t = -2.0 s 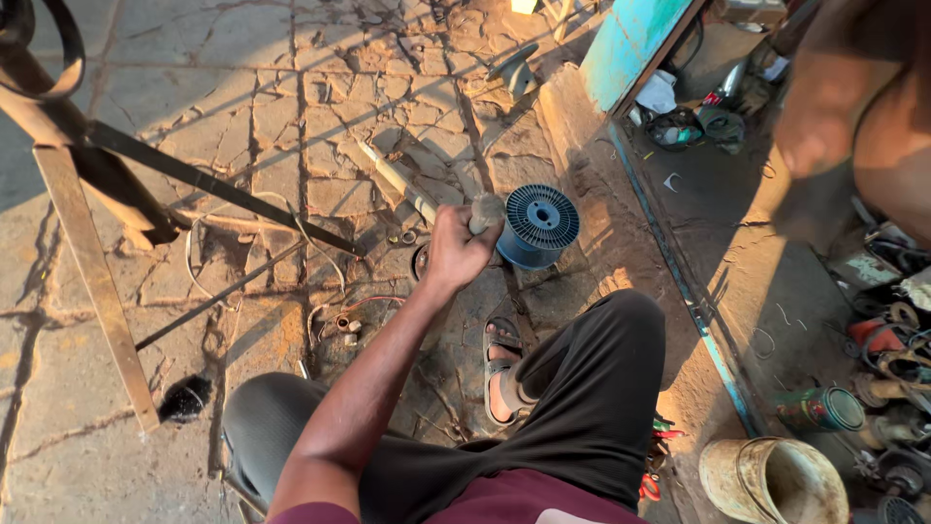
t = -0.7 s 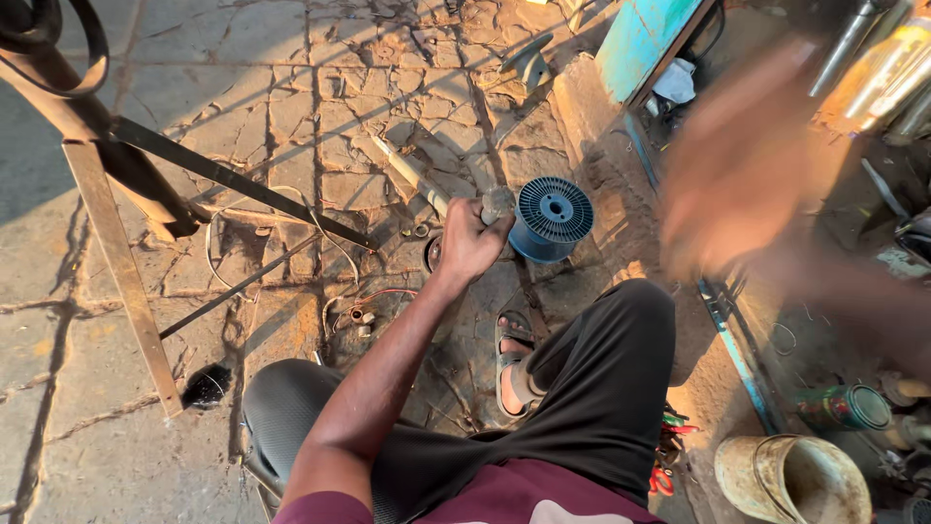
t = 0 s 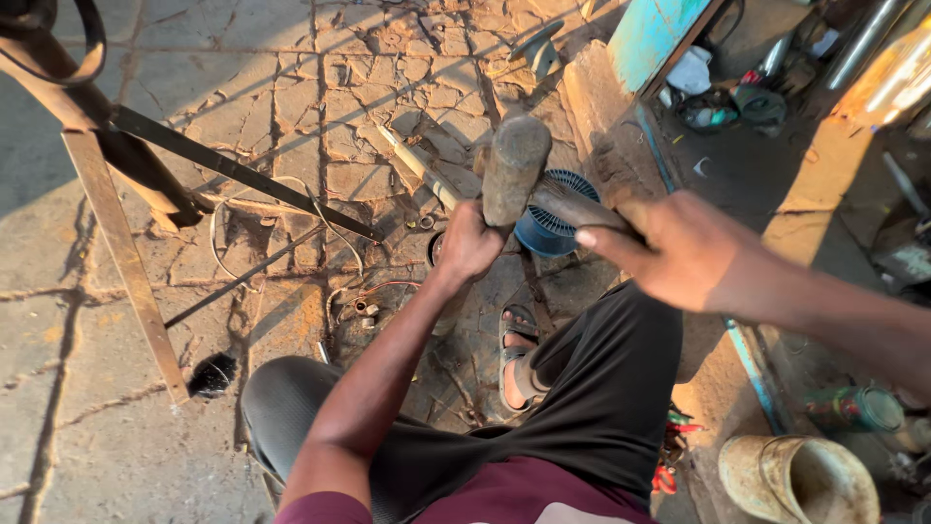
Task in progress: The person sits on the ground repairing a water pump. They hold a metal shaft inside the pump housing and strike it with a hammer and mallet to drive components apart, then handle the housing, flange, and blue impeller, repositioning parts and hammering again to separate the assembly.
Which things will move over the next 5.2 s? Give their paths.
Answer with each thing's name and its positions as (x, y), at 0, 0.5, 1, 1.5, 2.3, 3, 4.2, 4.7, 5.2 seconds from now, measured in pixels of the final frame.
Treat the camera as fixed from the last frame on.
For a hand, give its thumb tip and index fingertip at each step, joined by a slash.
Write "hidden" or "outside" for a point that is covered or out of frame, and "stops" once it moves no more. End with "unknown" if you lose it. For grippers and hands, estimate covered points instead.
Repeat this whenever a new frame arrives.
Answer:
short-handled sledge hammer: (529, 178) (567, 204) (474, 330) (443, 369) stops
long steel drift with mushroomed head: (495, 226) (448, 203) (309, 232) (222, 271) (287, 292) (356, 281) (339, 280) (367, 265) (338, 305)
rusty flanged pump housing: (436, 250) (464, 257) (377, 237) (349, 269) (398, 331) (426, 322) (421, 313) (423, 266) (406, 297)
left hand: (506, 220)/(502, 220) (477, 198)/(465, 211) (227, 192)/(238, 230) (88, 244)/(122, 288) (317, 288)/(302, 292) (423, 265)/(414, 262) (266, 230)/(264, 272) (358, 237)/(394, 248) (323, 293)/(336, 290)
right hand: (590, 241)/(618, 235) (566, 258)/(558, 293) (441, 379)/(455, 399) (410, 391)/(425, 392) (387, 371)/(377, 319) (397, 344)/(402, 307) (421, 346)/(433, 285) (417, 290)/(436, 241) (405, 317)/(421, 275)

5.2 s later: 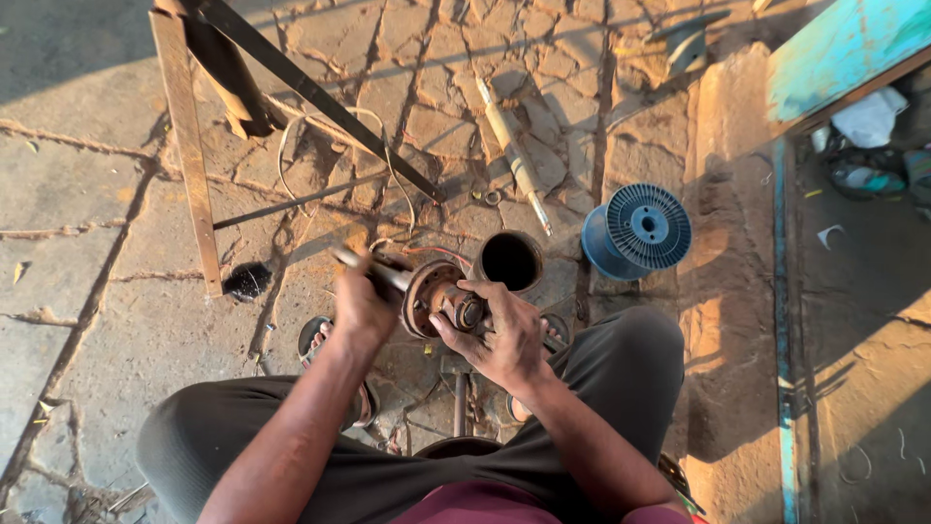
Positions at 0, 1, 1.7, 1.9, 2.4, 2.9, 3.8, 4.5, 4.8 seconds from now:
short-handled sledge hammer: (460, 381) (460, 381) (460, 381) (456, 368) (442, 346) (424, 336) (418, 328) (456, 344) (441, 339)
long steel drift with mushroomed head: (375, 269) (332, 278) (358, 290) (317, 275) (336, 258) (365, 267) (385, 296) (372, 308) (362, 300)
rusty flanged pump housing: (442, 301) (412, 324) (408, 341) (382, 303) (374, 281) (393, 304) (407, 315) (400, 313) (401, 323)
left hand: (364, 252)/(378, 254) (303, 231)/(326, 273) (397, 282)/(394, 298) (366, 266)/(369, 281) (377, 238)/(373, 264) (391, 255)/(378, 254) (400, 280)/(393, 270) (403, 300)/(392, 287) (401, 291)/(388, 277)
right hand: (434, 322)/(466, 283) (397, 349)/(407, 309) (392, 375)/(409, 341) (436, 396)/(452, 380) (431, 367)/(434, 370) (448, 364)/(450, 362) (447, 352)/(454, 347) (464, 358)/(461, 354) (459, 359)/(458, 354)

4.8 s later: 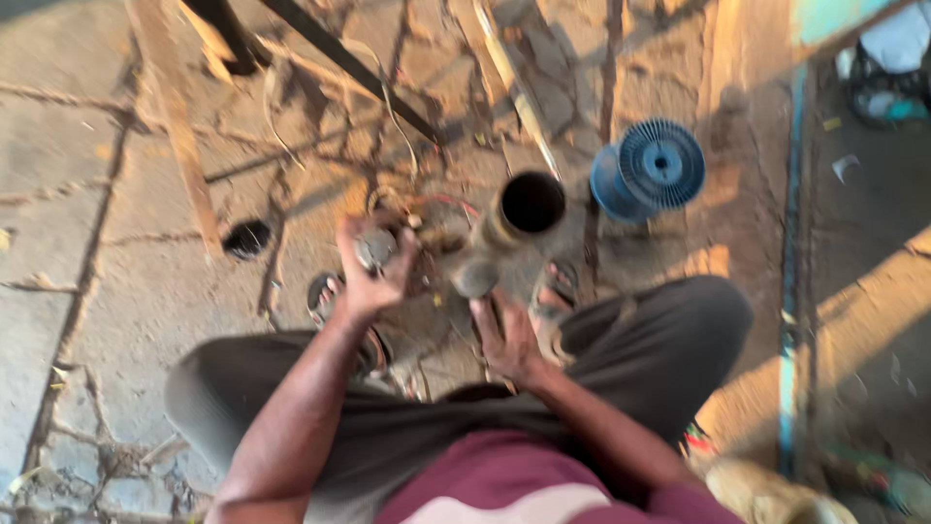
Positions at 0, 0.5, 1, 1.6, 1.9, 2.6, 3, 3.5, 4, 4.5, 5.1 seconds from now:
short-handled sledge hammer: (477, 282) (480, 261) (499, 244) (462, 234) (486, 267) (474, 281) (466, 309) (479, 322) (496, 341) stops
long steel drift with mushroomed head: (377, 249) (364, 243) (395, 276) (411, 267) (363, 233) (337, 208) (319, 224) (264, 243) (461, 187) (471, 233) (461, 246)
rusty flanged pump housing: (419, 271) (417, 264) (417, 256) (416, 245) (416, 240) (395, 240) (401, 247) (406, 276) (602, 210) (533, 229) (490, 278)
left hand: (417, 238)/(402, 224) (412, 239)/(402, 226) (422, 285)/(423, 259) (426, 276)/(426, 254) (405, 211)/(381, 206) (364, 175)/(344, 180) (223, 162)/(246, 205) (58, 187)/(131, 233) (378, 152)/(424, 187) (499, 261)/(499, 218) (479, 305)/(480, 276)
right hand: (478, 305)/(475, 300) (482, 288)/(480, 295) (486, 279)/(480, 289) (478, 270)/(480, 272) (487, 297)/(480, 305) (477, 312)/(477, 319) (444, 335)/(456, 336) (446, 304)/(439, 265) (617, 198)/(612, 195) (531, 216)/(551, 199) (470, 292)/(493, 252)

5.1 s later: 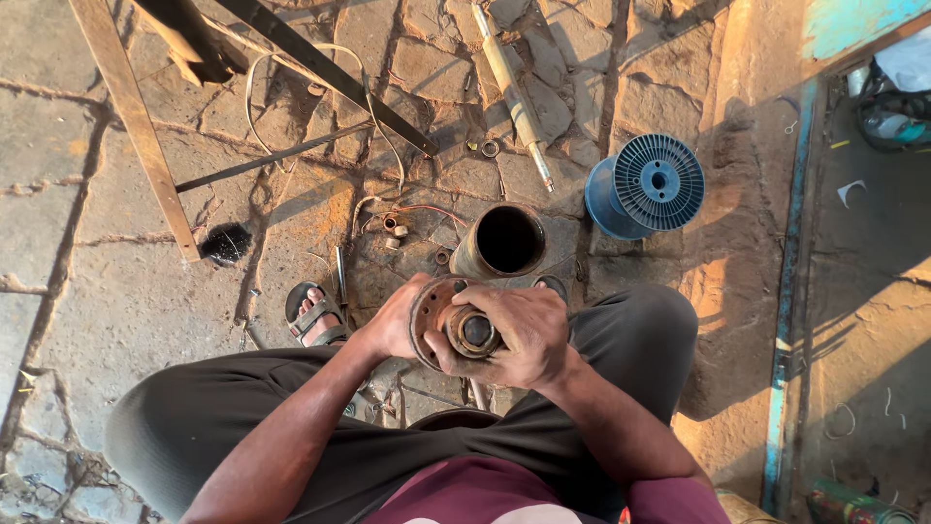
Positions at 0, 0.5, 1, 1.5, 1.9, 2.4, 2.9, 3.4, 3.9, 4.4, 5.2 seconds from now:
short-handled sledge hammer: (480, 393) (480, 393) (480, 393) (480, 393) (480, 393) (480, 393) (480, 393) (480, 393) (480, 393) (480, 393) (474, 348)
long steel drift with mushroomed head: (434, 279) (429, 286) (446, 262) hidden hidden hidden hidden hidden hidden hidden hidden
rusty flanged pump housing: (455, 327) (486, 273) (491, 243) (474, 247) (479, 248) (475, 253) (471, 267) (469, 255) (483, 233) (490, 256) (494, 258)
slim shiny steel rod: (342, 274) (342, 274) (342, 274) (342, 274) (342, 274) (342, 274) (343, 246) (363, 152) (562, 311) (580, 283) (565, 266)
left hand: (454, 338)/(457, 306) (447, 303)/(449, 281) (450, 270)/(445, 251) (443, 294)/(429, 218) (493, 303)/(456, 196) (356, 234)/(336, 244) (351, 267)/(327, 266) (368, 169)/(352, 152) (463, 203)/(462, 180) (485, 230)/(493, 199) (498, 234)/(506, 219)
right hand: (434, 341)/(459, 301) (482, 259)/(503, 244) (481, 236)/(506, 217) (449, 251)/(487, 222) (447, 257)/(486, 225) (450, 261)/(482, 221) (446, 289)/(478, 243) (443, 275)/(478, 237) (453, 257)/(479, 213) (482, 345)/(485, 342) (457, 344)/(470, 364)

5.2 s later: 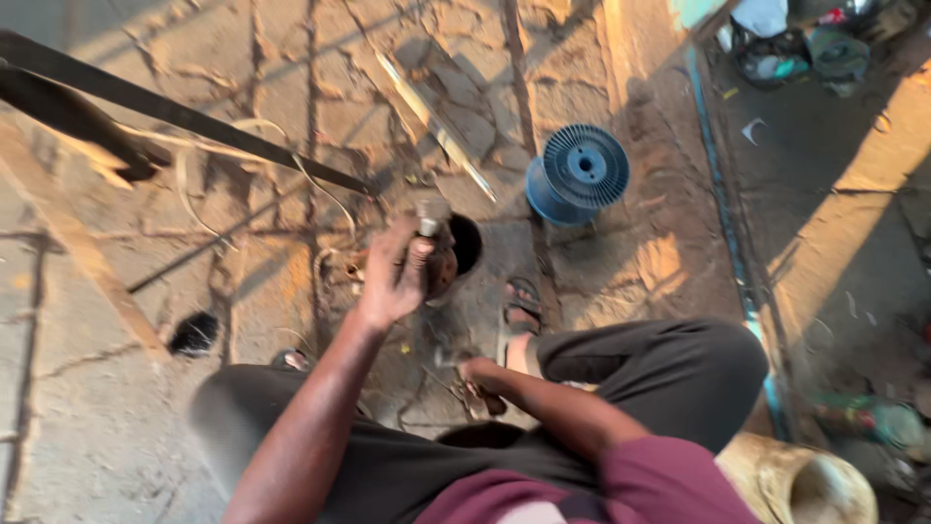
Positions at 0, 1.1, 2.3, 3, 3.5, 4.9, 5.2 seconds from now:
short-handled sledge hammer: (457, 361) (643, 28) (494, 180) (542, 73) (516, 103) (475, 159) (460, 186)
slim shiny steel rod: (426, 227) (457, 277) (455, 286) (454, 274) (454, 283) (435, 300) (449, 308)
left hand: (431, 242)/(439, 228) (437, 234)/(444, 228) (424, 233)/(435, 218) (429, 233)/(442, 220) (429, 232)/(445, 210) (425, 238)/(442, 217) (427, 238)/(444, 219)
right hand: (445, 365)/(463, 382) (657, 143)/(622, 209) (542, 203)/(565, 247) (600, 173)/(608, 240) (594, 193)/(601, 241) (547, 205)/(574, 250) (529, 208)/(573, 249)

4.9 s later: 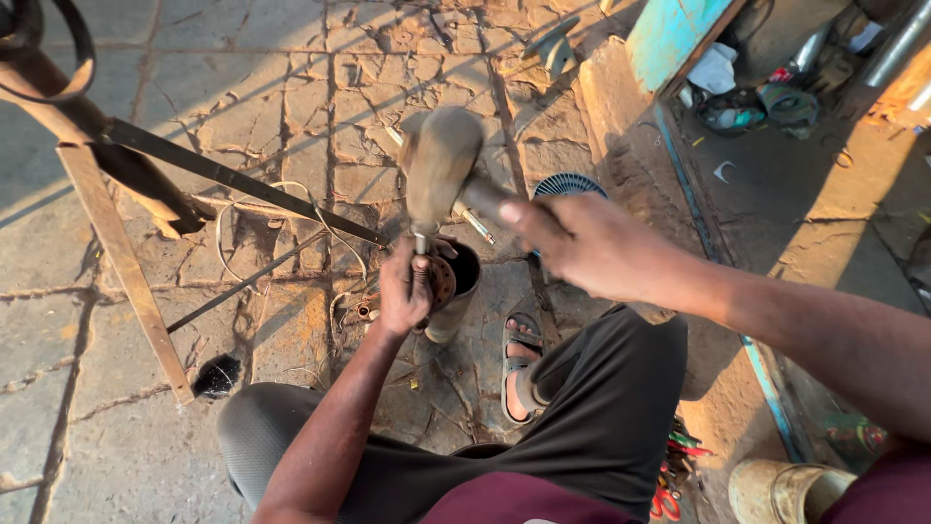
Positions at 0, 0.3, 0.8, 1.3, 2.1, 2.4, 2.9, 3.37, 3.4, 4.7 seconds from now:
short-handled sledge hammer: (451, 172) (441, 191) (445, 182) (447, 187) (504, 226) (518, 327) (453, 386) (445, 370) stops
rusty flanged pump housing: (438, 278) (442, 278) (443, 281) (438, 279) (431, 281) (395, 277) (335, 292) (369, 307) (373, 307) (464, 282)
slim shiny steel rod: (422, 243) (427, 250) (427, 247) (424, 246) (405, 227) (343, 213) (223, 252) (298, 243) (303, 243) (344, 356)
left hand: (426, 256)/(440, 242) (427, 255)/(442, 243) (431, 254)/(447, 242) (427, 252)/(443, 237) (413, 244)/(418, 248) (352, 225)/(366, 235) (222, 258)/(254, 252) (291, 250)/(307, 252) (298, 251)/(313, 253) (403, 393)/(397, 398)
right hand: (512, 211)/(541, 251) (498, 213)/(539, 249) (497, 216)/(536, 255) (511, 230)/(539, 254) (537, 269)/(524, 306) (500, 319)/(487, 342) (449, 402)/(462, 405) (406, 371)/(434, 329) (399, 371)/(439, 314) (458, 328)/(468, 248)

